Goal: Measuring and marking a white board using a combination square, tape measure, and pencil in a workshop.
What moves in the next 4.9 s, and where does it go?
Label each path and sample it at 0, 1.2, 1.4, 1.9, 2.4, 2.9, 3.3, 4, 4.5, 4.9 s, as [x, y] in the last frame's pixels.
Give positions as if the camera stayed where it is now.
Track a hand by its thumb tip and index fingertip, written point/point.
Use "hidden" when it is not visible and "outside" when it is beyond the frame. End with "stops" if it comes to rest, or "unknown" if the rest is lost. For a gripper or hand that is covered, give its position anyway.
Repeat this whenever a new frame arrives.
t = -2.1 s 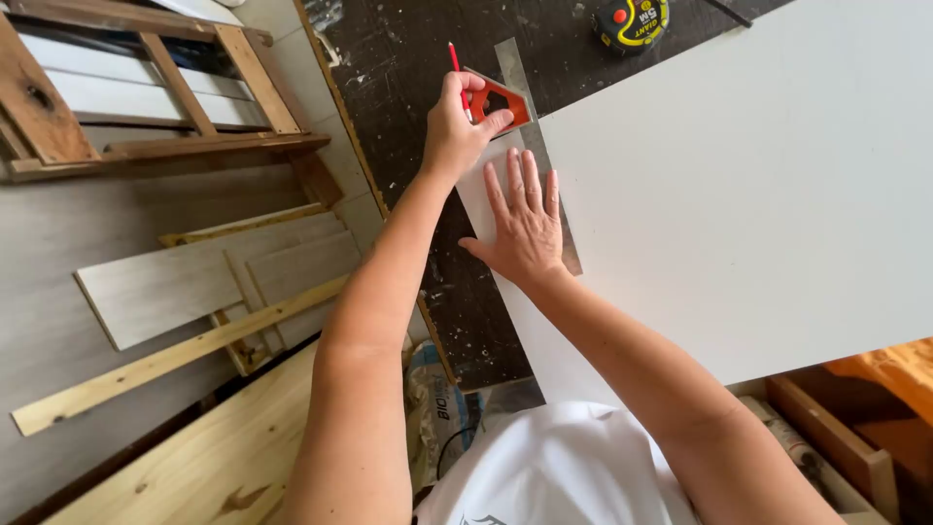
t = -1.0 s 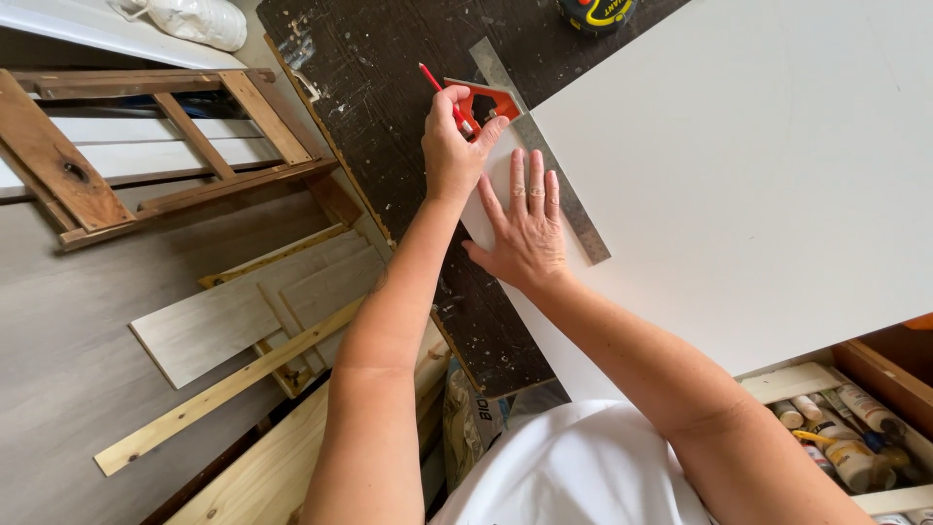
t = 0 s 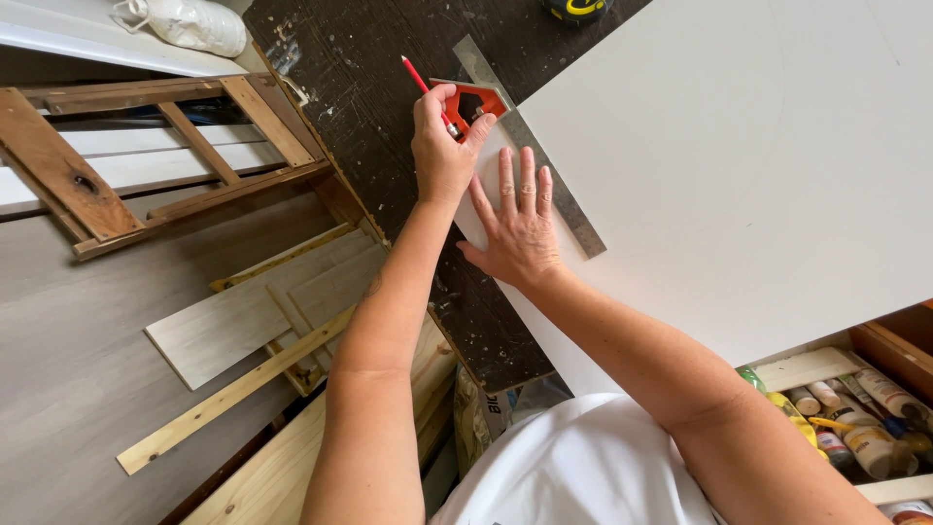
combination square with orange head: [507, 114] [508, 118] [507, 118] [508, 117] [507, 118] [508, 119] [517, 134] [522, 140] [539, 158] [505, 120]
red pencil: [424, 89] [426, 92] [426, 92] [424, 94] [426, 94] [444, 90] [493, 90] [512, 89] [531, 110] [570, 163]
left hand: [491, 114]/[454, 89] [494, 115]/[454, 95] [493, 115]/[455, 96] [491, 124]/[452, 100] [495, 124]/[454, 99] [456, 98]/[466, 78] [521, 89]/[506, 98] [533, 87]/[515, 99] [553, 109]/[536, 122] [589, 161]/[570, 172]

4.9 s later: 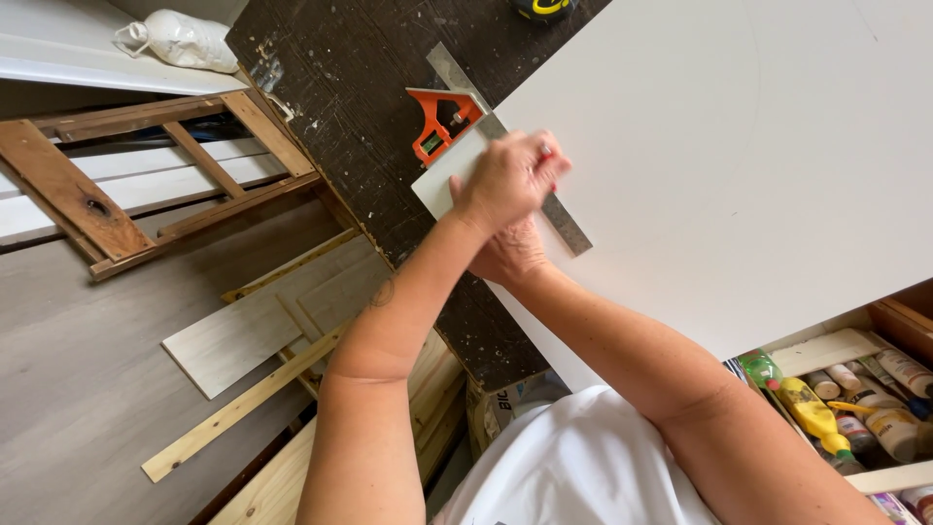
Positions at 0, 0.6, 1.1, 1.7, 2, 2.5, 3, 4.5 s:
combination square with orange head: [487, 120] [484, 117] [486, 121] [482, 119] [472, 119] [493, 334] [633, 514] [493, 454]
red pencil: [550, 160] [553, 180] [578, 214] [404, 58] [393, 53] [394, 316] [548, 454] outside
left hand: [567, 158]/[550, 170] [574, 170]/[556, 182] [596, 208]/[580, 212] [472, 138]/[429, 74] [454, 124]/[420, 79] [488, 348]/[423, 311] [609, 488]/[571, 470] outside/[360, 523]
right hand: [451, 248]/[456, 180] [466, 237]/[469, 175] [465, 230]/[465, 172] [446, 251]/[452, 175] [524, 226]/[545, 171] [592, 365]/[615, 351] [742, 482]/[751, 465] [610, 471]/[635, 468]

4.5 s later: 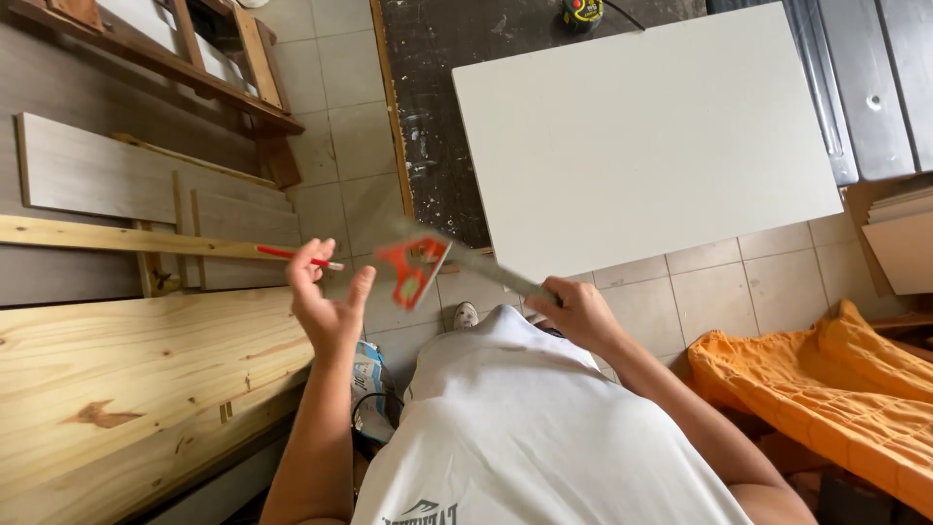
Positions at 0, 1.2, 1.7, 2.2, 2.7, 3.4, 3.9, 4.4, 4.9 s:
combination square with orange head: [449, 254] outside outside stops
red pencil: [296, 257] [438, 345] [453, 331] [468, 310] [497, 240] [563, 258] [611, 270] [621, 270] [632, 259]
black and yellow tape measure: [583, 12] [583, 12] [583, 12] outside [592, 223] [605, 280] [661, 259] [679, 259] [688, 251]
left hand: [370, 268]/[314, 245] [467, 338]/[455, 333] [481, 328]/[471, 323] [495, 312]/[491, 311] [504, 259]/[505, 270] [550, 266]/[541, 277] [643, 273]/[626, 269] [659, 276]/[643, 275] [667, 268]/[652, 270]
right hand: [529, 302]/[545, 311] [492, 22]/[493, 34] [509, 28]/[523, 37] [577, 14]/outside [589, 218]/[553, 229] [591, 304]/[578, 276] [638, 298]/[634, 256] [659, 297]/[647, 259] [670, 289]/[653, 252]

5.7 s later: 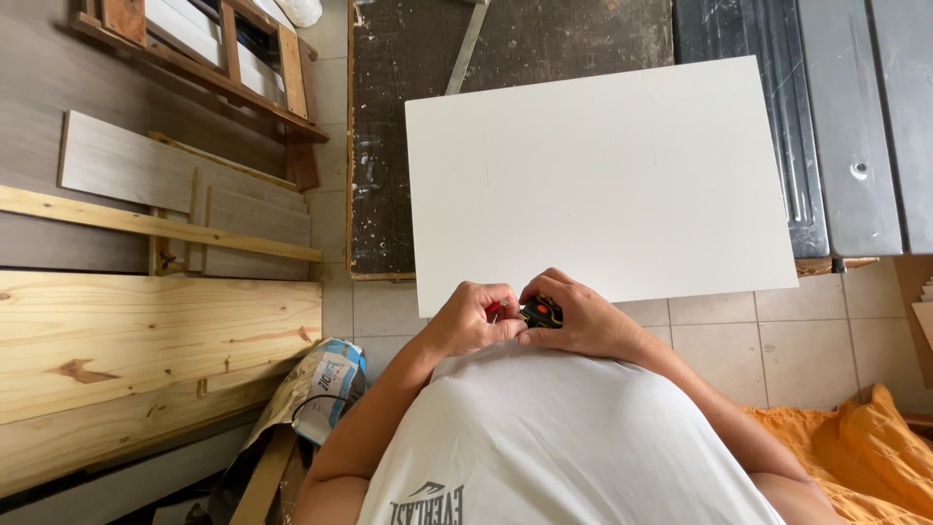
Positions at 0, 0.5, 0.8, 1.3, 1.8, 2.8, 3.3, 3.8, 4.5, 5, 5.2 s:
red pencil: [493, 309] [494, 312] [496, 312] [499, 307] [502, 302] [554, 186] [584, 71] [596, 68] [630, 71] [631, 188] [631, 186]
black and yellow tape measure: [542, 312] [543, 314] [544, 318] [547, 316] [554, 312] [663, 315] [641, 334] [632, 316] [634, 344] [626, 351] [626, 352]
left hand: [523, 328]/[509, 326] [525, 330]/[512, 328] [526, 331]/[513, 329] [529, 326]/[515, 322] [535, 320]/[523, 313] [573, 209]/[564, 201] [589, 91]/[584, 92] [599, 88]/[591, 85] [647, 33]/[636, 92] [628, 200]/[632, 204] [629, 199]/[632, 203]
right hand: [515, 348]/[525, 304] [518, 350]/[527, 307] [521, 356]/[528, 309] [527, 357]/[530, 307] [536, 354]/[540, 299] [637, 304]/[635, 301] [637, 309]/[620, 321] [642, 292]/[619, 302] [646, 316]/[624, 331] [633, 317]/[619, 323] [633, 317]/[618, 322]

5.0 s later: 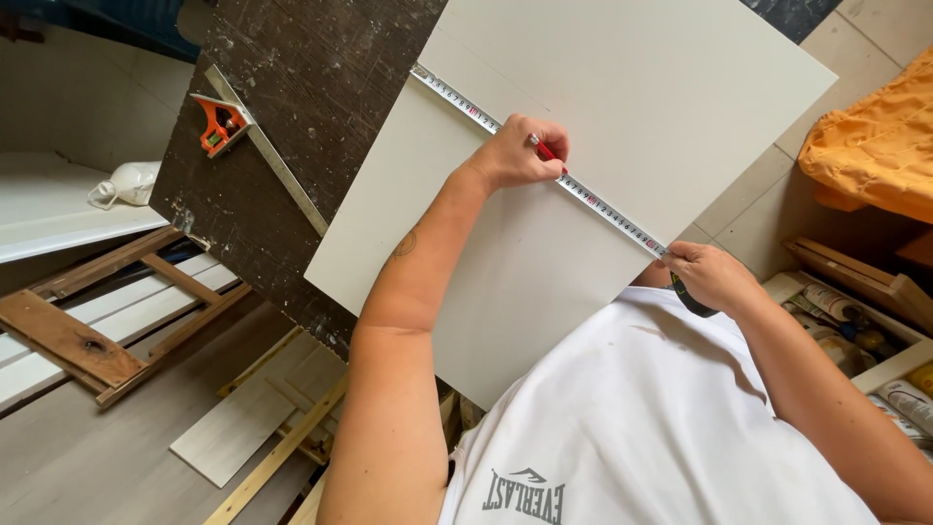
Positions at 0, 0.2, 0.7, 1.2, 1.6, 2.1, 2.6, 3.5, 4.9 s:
red pencil: [547, 153] [545, 150] [546, 151] [436, 114] [410, 169] [392, 154] [418, 87] [541, 166] [308, 218]
black and yellow tape measure: [691, 295] [691, 295] [691, 295] [672, 319] [662, 329] [664, 323] [678, 307] [677, 303] [630, 371]
left hand: [556, 167]/[563, 170] [555, 163]/[563, 166] [555, 162]/[563, 165] [461, 107]/[464, 99] [424, 164]/[433, 151] [413, 155]/[410, 139] [432, 87]/[433, 63] [552, 179]/[555, 182] [333, 205]/[317, 195]
right hand: [669, 257]/[661, 266] [669, 257]/[659, 266] [671, 259]/[657, 265] [652, 278]/[640, 293] [642, 292]/[646, 316] [648, 290]/[641, 309] [664, 275]/[651, 291] [652, 271]/[645, 281] [604, 334]/[603, 354]

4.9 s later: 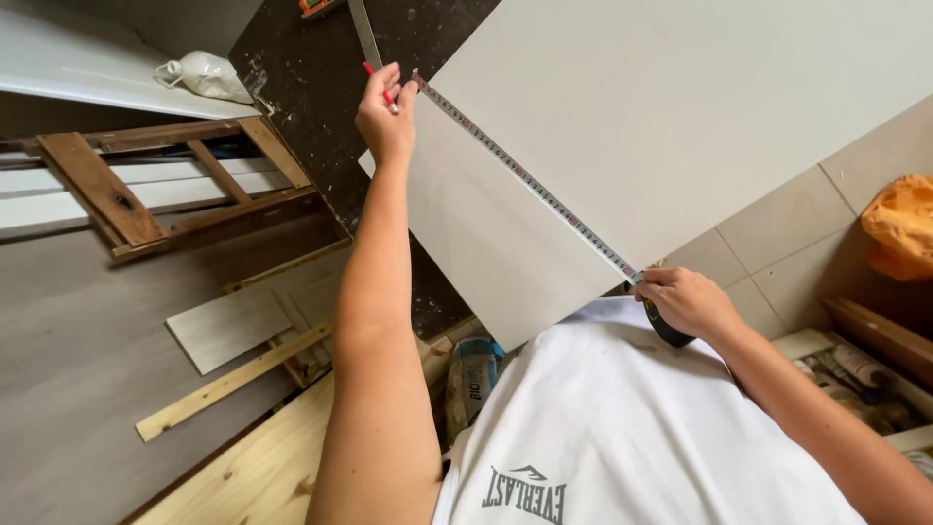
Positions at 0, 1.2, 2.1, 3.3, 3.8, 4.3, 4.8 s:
red pencil: [382, 88] [504, 169] [522, 179] [414, 238] [485, 300] [513, 287] [579, 252]
black and yellow tape measure: [666, 322] [605, 331] [607, 333] [623, 343] [692, 349] [672, 315] [640, 292]
left hand: [410, 82]/[397, 67] [518, 184]/[522, 182] [528, 196]/[532, 199] [437, 232]/[437, 231] [504, 296]/[511, 294] [536, 288]/[538, 281] [612, 266]/[603, 260]
right hand: [647, 282]/[639, 307] [595, 298]/[593, 301] [596, 298]/[592, 301] [598, 307]/[598, 319] [657, 320]/[649, 321] [638, 286]/[632, 296] [605, 276]/[619, 285]

